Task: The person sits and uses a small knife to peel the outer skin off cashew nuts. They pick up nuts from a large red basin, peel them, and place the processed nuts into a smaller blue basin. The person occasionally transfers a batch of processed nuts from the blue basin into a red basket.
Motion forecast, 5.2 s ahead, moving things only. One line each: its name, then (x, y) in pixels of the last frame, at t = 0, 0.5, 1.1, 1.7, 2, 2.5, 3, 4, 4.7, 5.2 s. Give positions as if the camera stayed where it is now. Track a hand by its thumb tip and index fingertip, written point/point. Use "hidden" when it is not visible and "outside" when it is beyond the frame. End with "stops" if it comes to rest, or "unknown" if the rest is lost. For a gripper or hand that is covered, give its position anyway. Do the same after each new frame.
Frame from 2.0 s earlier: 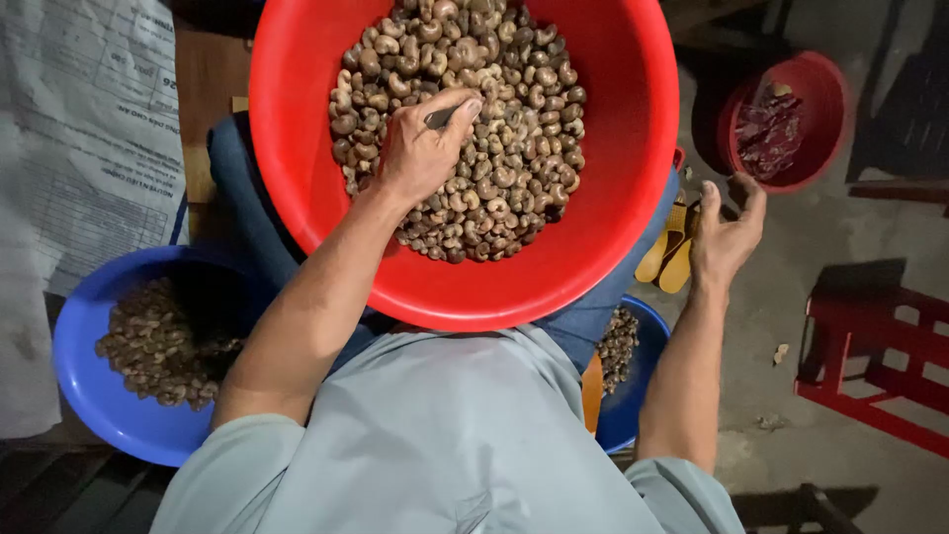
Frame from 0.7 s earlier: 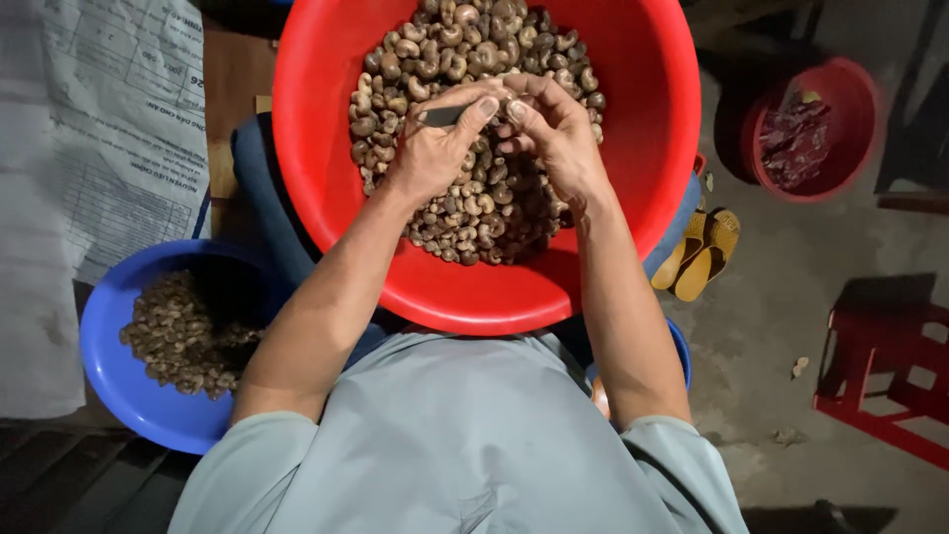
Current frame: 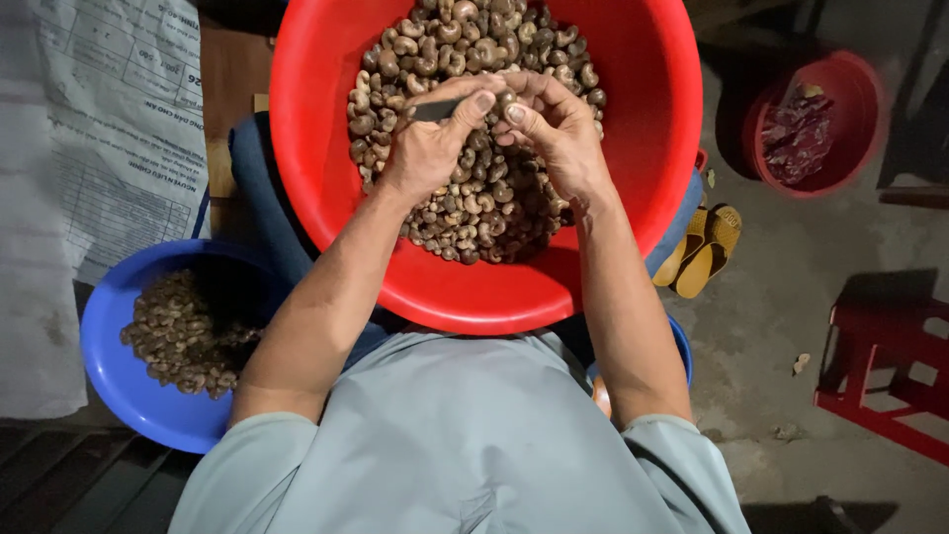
small dark peeling knife: (436, 110) (438, 112) (437, 108) (444, 111) (451, 114) (455, 119) (452, 117) (427, 107) stops
brown cashew nut: (504, 101) (505, 102) (505, 106) (705, 115) hidden hidden hidden hidden hidden hidden
right hand: (509, 111)/(504, 82) (507, 112)/(504, 81) (504, 120)/(501, 89) (694, 122)/(710, 99) (756, 175)/(776, 162) (500, 111)/(516, 97) (500, 107)/(498, 105) (508, 114)/(503, 87) stops

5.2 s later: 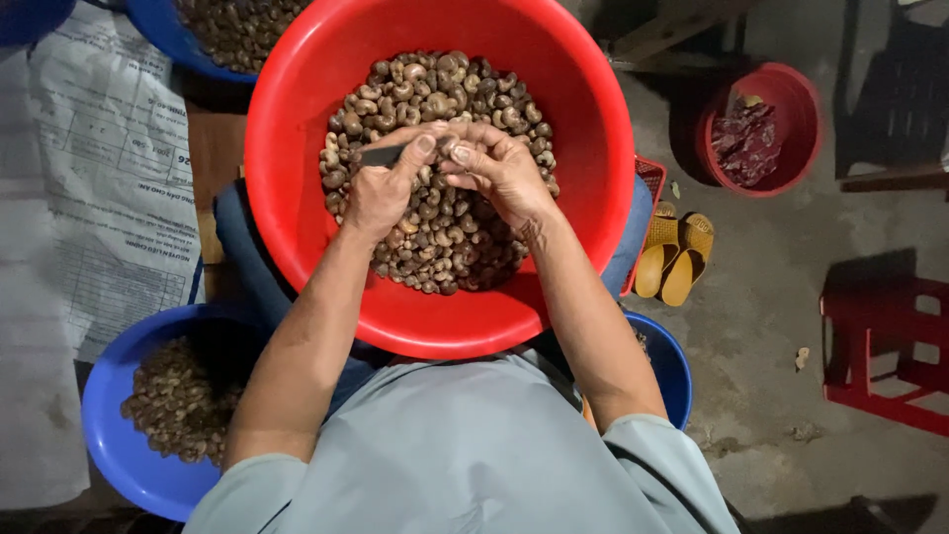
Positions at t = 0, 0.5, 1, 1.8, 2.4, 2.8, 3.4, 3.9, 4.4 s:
small dark peeling knife: (383, 156) (387, 155) (390, 157) (384, 155) (403, 158) (406, 161) (410, 169) (410, 179) (406, 190)
brown cashew nut: (446, 145) (448, 148) (450, 149) (600, 125) hidden hidden hidden hidden hidden
left hand: (429, 136)/(443, 132) (434, 135)/(447, 130) (429, 139)/(447, 134) (416, 135)/(425, 125) (432, 142)/(439, 136) (433, 148)/(436, 135) (449, 155)/(459, 137) (444, 162)/(453, 150) (436, 166)/(448, 150)
right hand: (453, 150)/(447, 130) (452, 152)/(447, 131) (451, 158)/(448, 133) (587, 132)/(599, 110) (685, 166)/(697, 149) (510, 131)/(513, 114) (471, 152)/(464, 131) (474, 171)/(472, 153) (457, 173)/(466, 146)

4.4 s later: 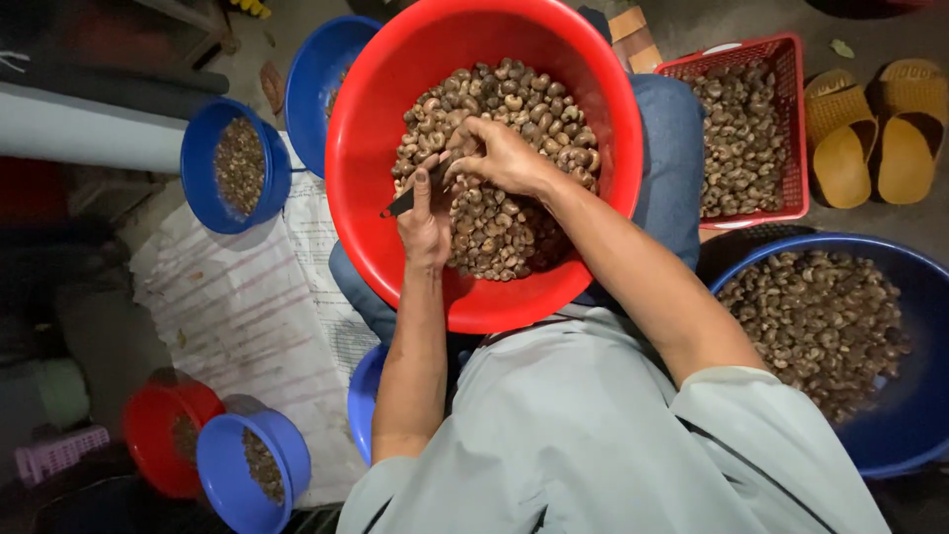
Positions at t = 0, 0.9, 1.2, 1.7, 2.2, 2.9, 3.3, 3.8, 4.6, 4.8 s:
small dark peeling knife: (411, 197) (426, 174) (423, 174) (414, 176) (421, 178) (429, 174) (430, 176) (418, 177) (407, 182) (405, 182)
left hand: (421, 169)/(436, 153) (443, 147)/(452, 139) (435, 148)/(449, 137) (430, 148)/(441, 137) (432, 155)/(448, 143) (436, 156)/(449, 144) (436, 161)/(449, 149) (427, 157)/(435, 140) (417, 161)/(432, 143) (411, 161)/(433, 142)
right hand: (455, 167)/(455, 142) (456, 163)/(464, 136) (458, 158)/(464, 138) (455, 158)/(464, 138) (450, 143)/(463, 137) (640, 79)/(657, 56) (514, 142)/(517, 116) (446, 149)/(454, 142) (442, 157)/(445, 140) (436, 158)/(446, 144)

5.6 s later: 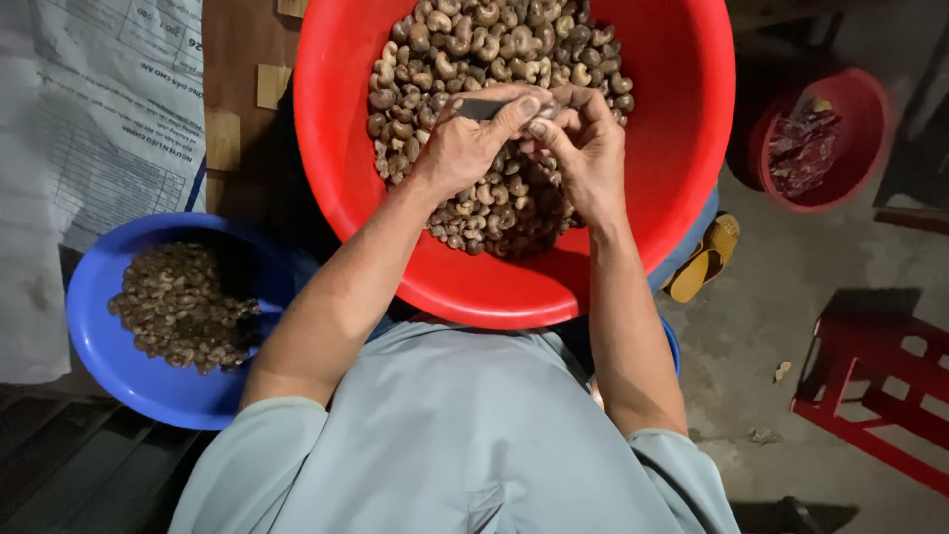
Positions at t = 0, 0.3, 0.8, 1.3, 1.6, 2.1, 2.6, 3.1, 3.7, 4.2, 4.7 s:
left hand: (531, 106)/(551, 96) (527, 100)/(543, 88) (514, 93)/(519, 75) (522, 97)/(525, 87) (512, 99)/(515, 83) (522, 88)/(535, 86) (533, 100)/(544, 95) stops
right hand: (535, 123)/(549, 100) (536, 122)/(544, 103) (771, 152)/(764, 158) (719, 143)/(730, 128) (606, 118)/(597, 91) (542, 120)/(551, 107) (545, 114)/(541, 90) (540, 121)/(545, 87) (537, 122)/(545, 87) (530, 126)/(543, 95) (530, 124)/(555, 98)

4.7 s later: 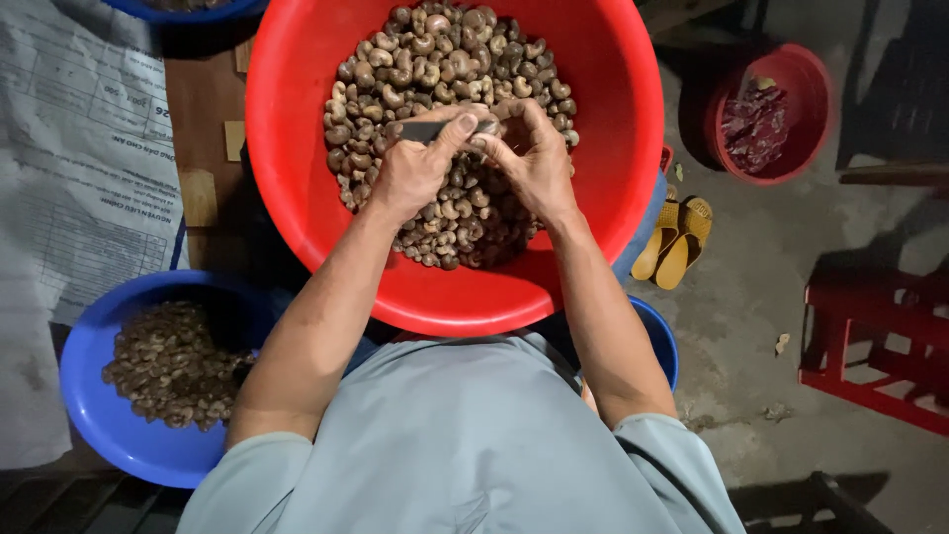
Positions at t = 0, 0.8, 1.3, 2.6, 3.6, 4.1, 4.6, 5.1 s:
brown cashew nut: (486, 126) (492, 127) (504, 135) (492, 125) (505, 116) (743, 178) hidden hidden
left hand: (471, 114)/(483, 111) (467, 116)/(478, 112) (488, 124)/(487, 118) (479, 116)/(489, 105) (468, 111)/(477, 100) (472, 110)/(479, 107) (474, 120)/(479, 110) (464, 122)/(473, 115)
right hand: (475, 137)/(494, 109) (479, 144)/(499, 116) (491, 144)/(511, 122) (487, 139)/(500, 128) (512, 122)/(501, 128) (743, 183)/(731, 191) (692, 168)/(687, 156) (534, 134)/(533, 123)

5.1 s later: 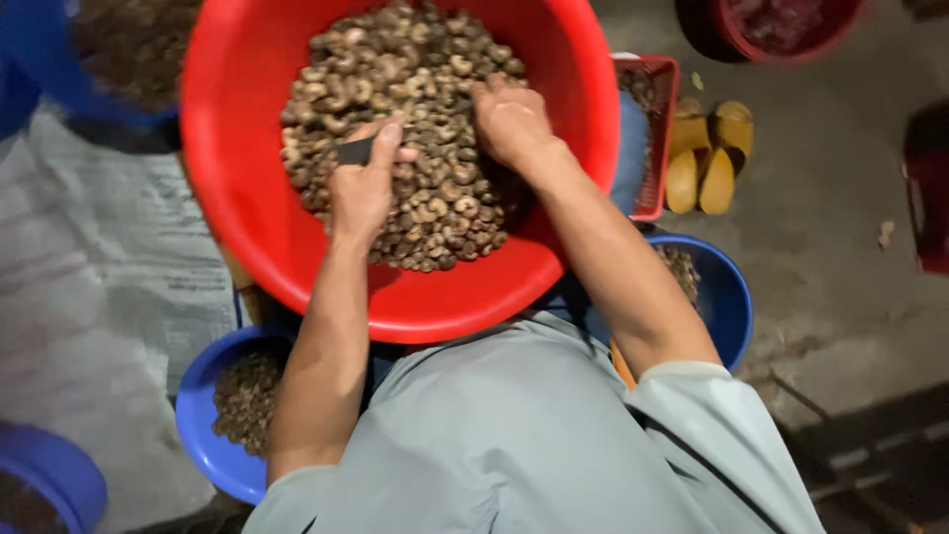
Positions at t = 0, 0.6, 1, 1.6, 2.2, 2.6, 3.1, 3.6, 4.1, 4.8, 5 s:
small dark peeling knife: (356, 151) (364, 155) (392, 148) (434, 137) (346, 198) (330, 214) (325, 193) (338, 160) (358, 160) (359, 160) (337, 158)
right hand: (485, 109)/(481, 98) (444, 125)/(449, 116) (435, 117)/(430, 100) (469, 126)/(466, 116) (597, 124)/(619, 97) (683, 232)/(690, 238) (658, 284)/(668, 287) (665, 272)/(680, 267) (621, 114)/(622, 94) (449, 88)/(457, 82) (414, 119)/(413, 111)

